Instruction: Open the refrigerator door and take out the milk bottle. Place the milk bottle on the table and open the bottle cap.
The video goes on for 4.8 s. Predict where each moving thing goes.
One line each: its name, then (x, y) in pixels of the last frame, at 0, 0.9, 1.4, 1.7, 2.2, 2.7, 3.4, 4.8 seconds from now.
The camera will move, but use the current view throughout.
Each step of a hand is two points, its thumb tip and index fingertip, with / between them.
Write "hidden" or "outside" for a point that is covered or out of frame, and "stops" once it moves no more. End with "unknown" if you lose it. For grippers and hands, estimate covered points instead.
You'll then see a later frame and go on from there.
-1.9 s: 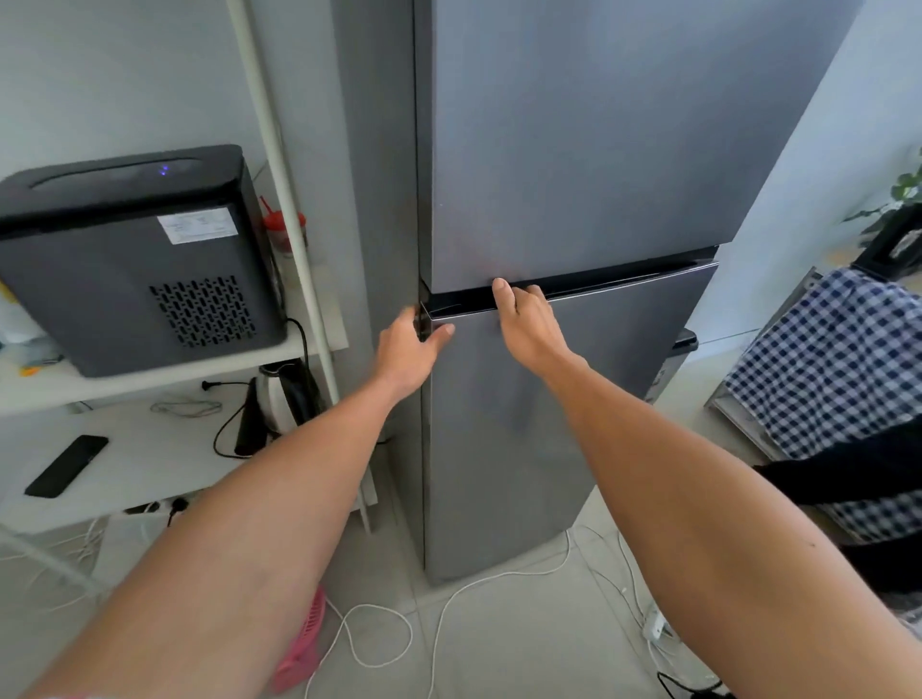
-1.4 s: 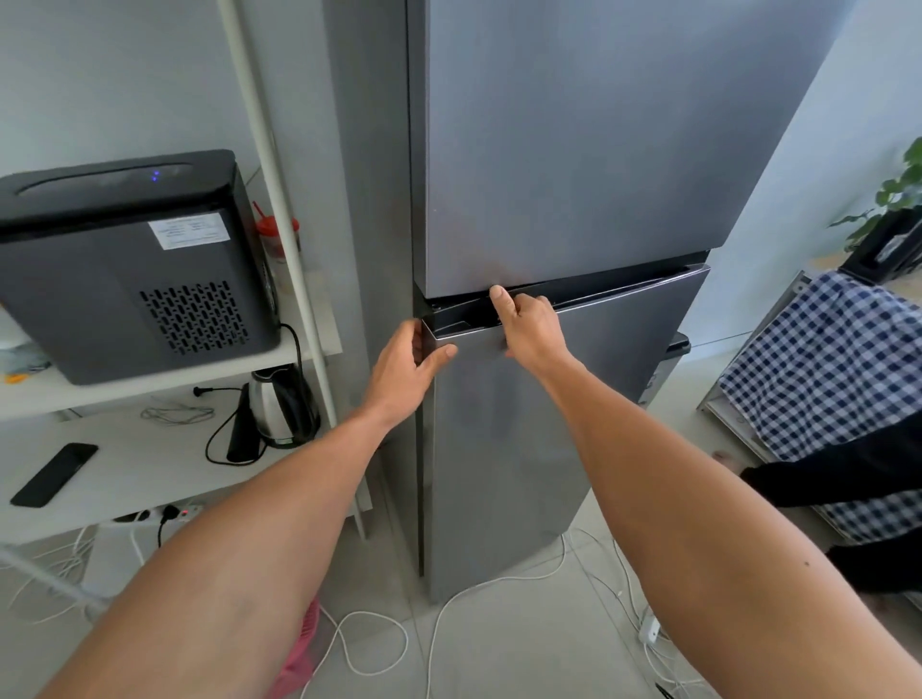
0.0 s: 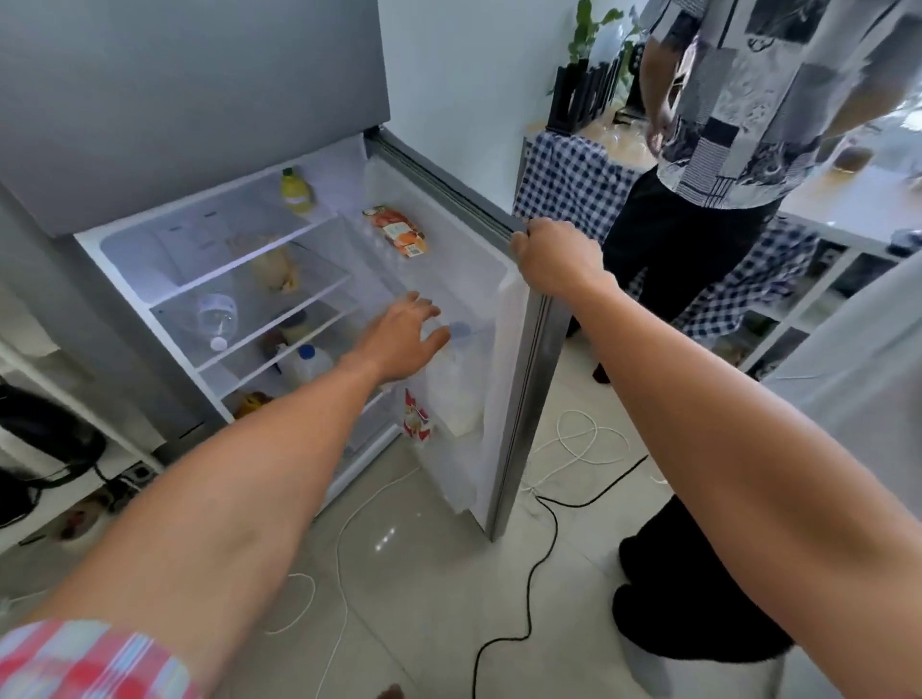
gray lower refrigerator door: (444, 334) (455, 302) (457, 299) (471, 314) (437, 366) (273, 401) (228, 349) (200, 343)
white plastic milk bottle: (458, 386) (486, 360) (467, 366) (444, 364) (346, 383) (149, 394) (31, 373) (141, 330)
blue bottle cap: (460, 330) (490, 319) (432, 342) (413, 311) (316, 302) (115, 307) outside (112, 233)
left hand: (448, 327)/(436, 309) (480, 337)/(495, 358) (430, 326)/(449, 352) (406, 309)/(431, 349) (299, 322)/(325, 345) (98, 330)/(125, 369) outside (78, 253)/(95, 303)
right hand: (525, 235)/(530, 249) (568, 215)/(578, 230) (569, 213)/(578, 228) (567, 220)/(573, 227) (476, 266)/(484, 284) (262, 304)/(281, 282) (175, 301)/(125, 250) (223, 322)/(205, 360)

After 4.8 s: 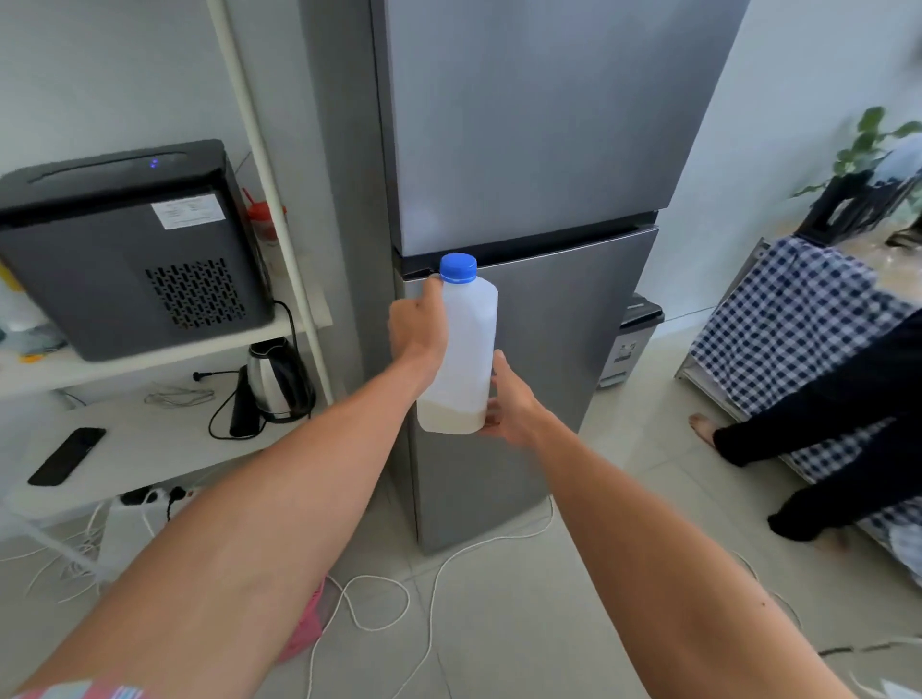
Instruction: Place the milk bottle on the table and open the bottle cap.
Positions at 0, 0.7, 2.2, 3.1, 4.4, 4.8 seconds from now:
white plastic milk bottle: (458, 350) (780, 539) hidden hidden hidden hidden
blue bottle cap: (458, 267) (846, 445) hidden hidden hidden hidden
left hand: (439, 278)/(433, 318) (810, 449)/(785, 506) unknown
right hand: (493, 356)/(466, 382) (840, 573)/(757, 569) unknown

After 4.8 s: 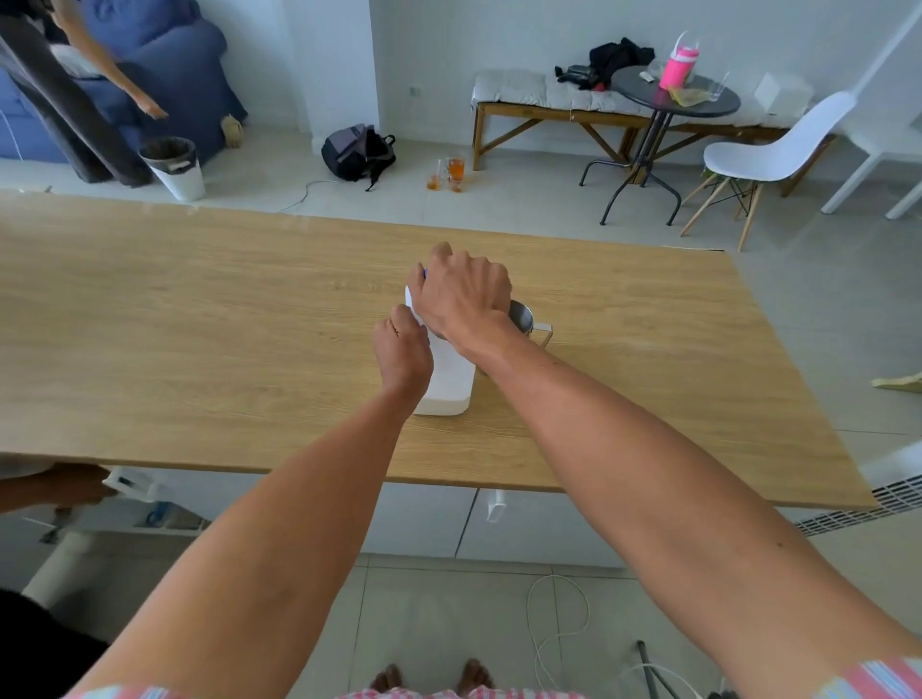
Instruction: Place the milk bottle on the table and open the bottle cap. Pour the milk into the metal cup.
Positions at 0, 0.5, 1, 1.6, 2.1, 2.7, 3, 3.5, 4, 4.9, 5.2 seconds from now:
white plastic milk bottle: (445, 357) (448, 350) (448, 349) (450, 349) (450, 350) (450, 347) (450, 345) (451, 344) (451, 342) (438, 345) (427, 353)
blue bottle cap: hidden hidden hidden (443, 276) (444, 273) (519, 331) (509, 386) (504, 401) stops
metal cup with handle: (517, 323) (517, 323) (517, 323) (517, 323) (517, 323) (517, 323) (517, 323) (517, 323) (505, 337) (502, 345) (503, 345)
left hand: (405, 317)/(413, 338) (403, 323)/(412, 336) (405, 317)/(409, 335) (403, 317)/(413, 336) (409, 318)/(417, 340) (405, 321)/(413, 337) (405, 322)/(411, 336) (410, 319)/(414, 337) (411, 319)/(422, 339) (425, 265)/(419, 290) (450, 269)/(432, 296)
right hand: (422, 258)/(448, 267) (429, 266)/(453, 285) (429, 269)/(450, 283) (427, 284)/(438, 251) (425, 276)/(455, 271) (499, 340)/(515, 331) (495, 397)/(502, 387) (490, 401)/(509, 385) (549, 327)/(540, 325) (524, 358)/(515, 361) (523, 359)/(518, 358)

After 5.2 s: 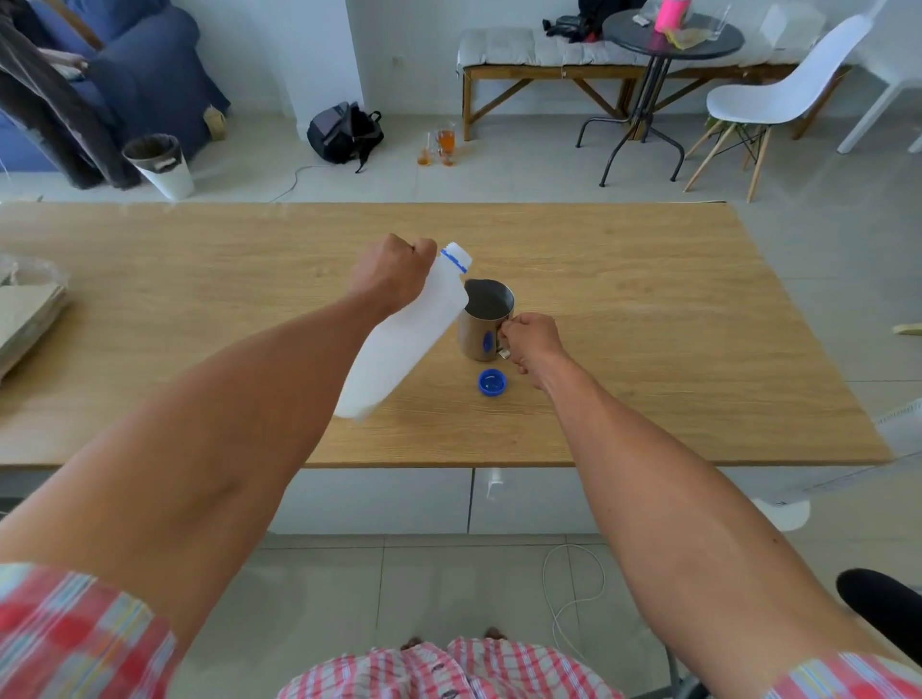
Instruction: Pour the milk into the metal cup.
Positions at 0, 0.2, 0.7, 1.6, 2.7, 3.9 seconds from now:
left hand: (420, 244)/(403, 274) (427, 260)/(413, 289) (440, 276)/(425, 299) (452, 270)/(434, 283) stops

